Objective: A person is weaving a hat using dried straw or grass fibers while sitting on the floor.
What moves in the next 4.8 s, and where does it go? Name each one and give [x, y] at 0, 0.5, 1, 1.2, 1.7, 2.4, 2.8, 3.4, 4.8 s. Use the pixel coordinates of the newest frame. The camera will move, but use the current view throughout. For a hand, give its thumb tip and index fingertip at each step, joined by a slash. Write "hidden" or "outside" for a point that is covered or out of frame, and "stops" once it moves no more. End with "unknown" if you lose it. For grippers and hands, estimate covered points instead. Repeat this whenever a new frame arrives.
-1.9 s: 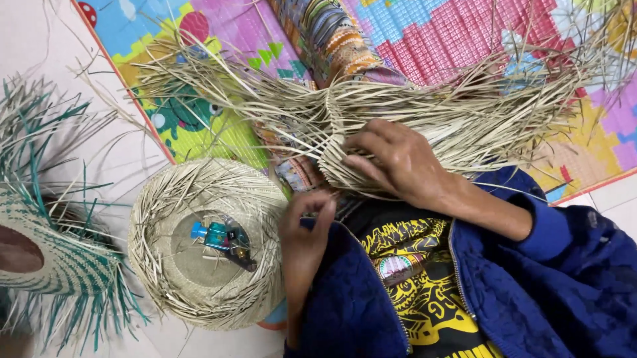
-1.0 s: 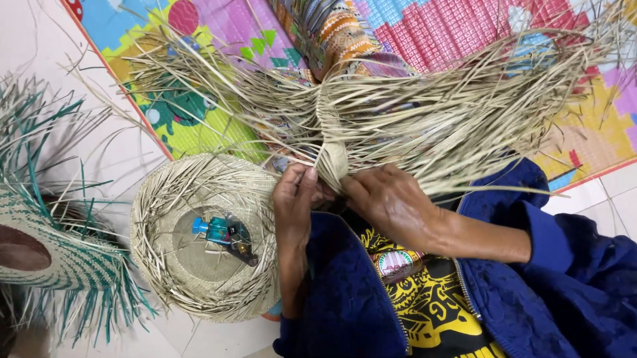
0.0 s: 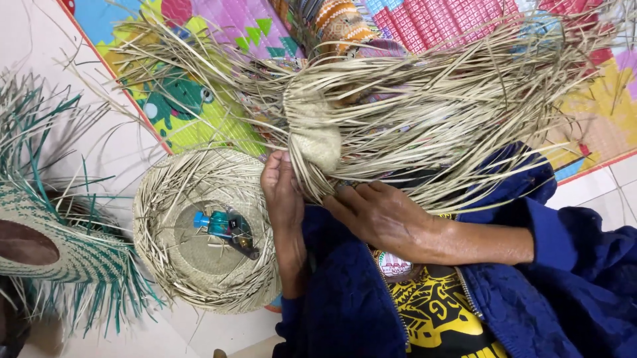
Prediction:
partly woven straw hat piece with long loose strands: [316, 127] [314, 129] [321, 131] [338, 127] [344, 123] [326, 128] [298, 138] [323, 137] [314, 128]
left hand: [284, 155]/[292, 156] [281, 156]/[289, 158] [305, 166]/[313, 167] [328, 165]/[333, 166] [337, 166]/[348, 168] [325, 166]/[328, 162] [285, 172]/[286, 171] [316, 175]/[324, 174] [308, 164]/[312, 163]
right hand: [347, 204]/[330, 199] [355, 197]/[336, 191] [458, 139]/[437, 111] [421, 202]/[389, 151] [338, 168]/[343, 162] [331, 191]/[334, 184] [314, 208]/[314, 197] [330, 188]/[337, 180] [314, 179]/[319, 170]

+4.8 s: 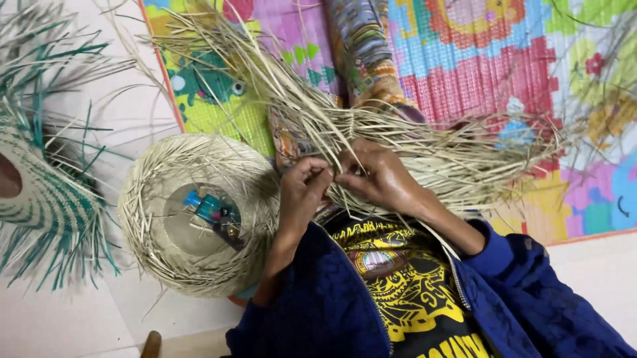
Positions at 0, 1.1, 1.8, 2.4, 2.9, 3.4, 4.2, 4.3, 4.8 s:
partly woven straw hat piece with long loose strands: [350, 142] [358, 148] [365, 145] [360, 148] stops
left hand: [332, 169]/[332, 170] [344, 169]/[347, 175] [352, 168]/[352, 172] [349, 172]/[351, 172] [343, 167]/[343, 179] [345, 168]/[345, 178] [342, 164]/[343, 164] [341, 158]/[344, 162] [344, 163]/[343, 178]
right hand: [339, 182]/[345, 176] [355, 180]/[362, 177] [353, 167]/[361, 169] [350, 156]/[356, 156] [365, 180]/[364, 172] [353, 179]/[359, 185] [351, 173]/[354, 160] [353, 182]/[352, 168] [363, 188]/[366, 179]

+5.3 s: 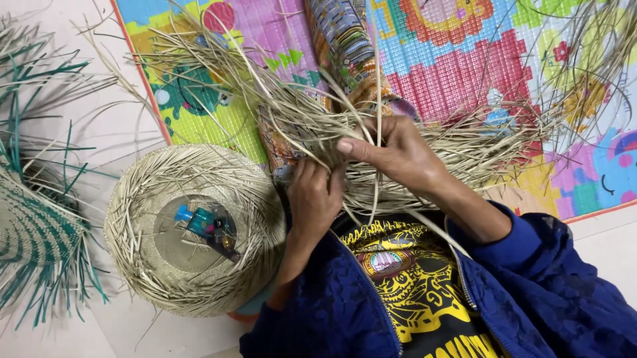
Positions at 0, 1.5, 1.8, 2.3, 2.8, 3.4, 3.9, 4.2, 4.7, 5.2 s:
left hand: [341, 167]/[336, 167] [330, 166]/[329, 192] [345, 171]/[340, 168] [334, 163]/[332, 159] [336, 157]/[328, 174] [314, 137]/[312, 139] [195, 148]/[203, 153] [312, 178]/[316, 177] [327, 167]/[323, 164] [325, 167]/[317, 167]
right hand: [347, 150]/[357, 156] [345, 184]/[357, 188] [343, 165]/[357, 169] [348, 179]/[355, 171] [409, 142]/[473, 81] [338, 196]/[349, 186] [338, 192]/[354, 188] [339, 194]/[355, 190] [342, 193]/[357, 189] [346, 191]/[362, 190]

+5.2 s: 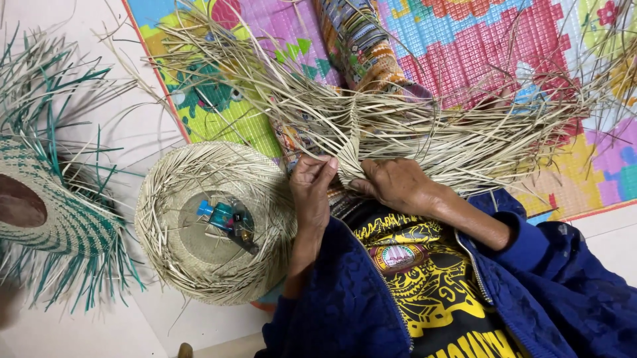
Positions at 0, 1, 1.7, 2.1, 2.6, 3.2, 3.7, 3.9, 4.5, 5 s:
partly woven straw hat piece with long loose strands: [353, 139] [356, 138] [346, 138] [356, 140] [358, 143] [359, 147] [358, 146] [359, 144] [366, 142] [359, 141]
left hand: [335, 160]/[327, 160] [336, 166]/[339, 159] [328, 165]/[329, 165] [344, 167]/[347, 167] [349, 168]/[345, 169] [345, 170]/[350, 181] [352, 162]/[352, 162] [352, 165]/[349, 160] [358, 159]/[349, 145] [347, 170]/[340, 162]
right hand: [357, 184]/[375, 181] [358, 178]/[376, 173] [508, 144]/[519, 136] [423, 185]/[422, 136] [367, 176]/[374, 160] [369, 183]/[375, 178] [368, 185]/[377, 173] [367, 168]/[363, 155] [325, 199]/[316, 205] [361, 162]/[365, 155]

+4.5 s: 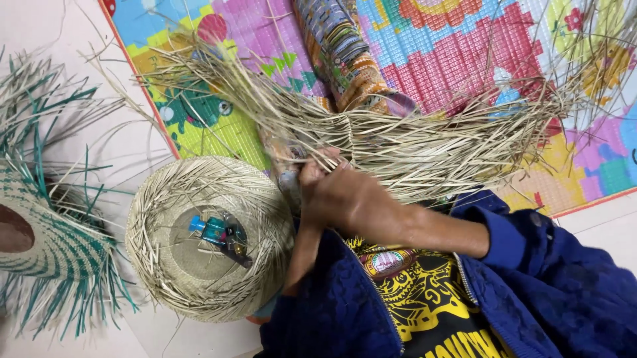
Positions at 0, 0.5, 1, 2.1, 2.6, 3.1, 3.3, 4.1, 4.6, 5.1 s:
left hand: [344, 167]/[335, 154] [333, 180]/[326, 172] [313, 177]/[304, 177] [318, 185]/[326, 183] [328, 188]/[333, 186] [326, 187]/[333, 186] [328, 185]/[333, 188] [333, 187]/[331, 193] [328, 171]/[329, 169] [329, 168]/[336, 168]
right hand: [311, 210]/[302, 216] [346, 171]/[350, 164] [349, 174]/[353, 175] [354, 169]/[359, 168] [345, 174]/[345, 171] [342, 194]/[339, 189] [339, 195]/[335, 188] [329, 182]/[338, 185] [330, 171]/[332, 158] [348, 177]/[349, 169]

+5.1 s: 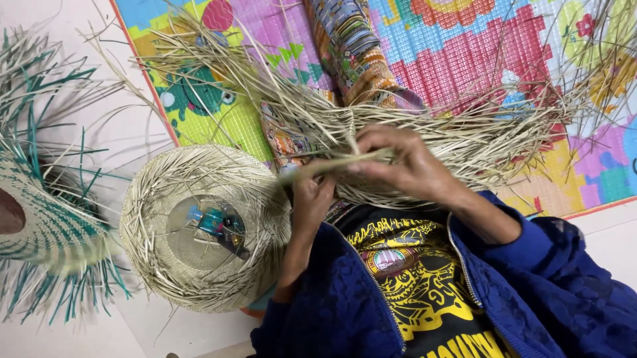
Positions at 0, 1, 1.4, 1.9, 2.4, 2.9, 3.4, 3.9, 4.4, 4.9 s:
left hand: [337, 160]/[343, 160] [351, 164]/[346, 172] [337, 156]/[338, 157] [342, 154]/[344, 161] [342, 163]/[343, 177] [347, 161]/[341, 165] [337, 162]/[334, 168] [332, 154]/[330, 171] [331, 156]/[330, 154] [334, 156]/[334, 160]
right hand: [357, 169]/[359, 162] [347, 151]/[354, 160] [343, 162]/[345, 144] [361, 161]/[361, 152] [364, 186]/[367, 184] [344, 157]/[347, 156] [348, 160]/[346, 145] [351, 168]/[348, 160] [337, 136]/[344, 127] [339, 146]/[343, 133]

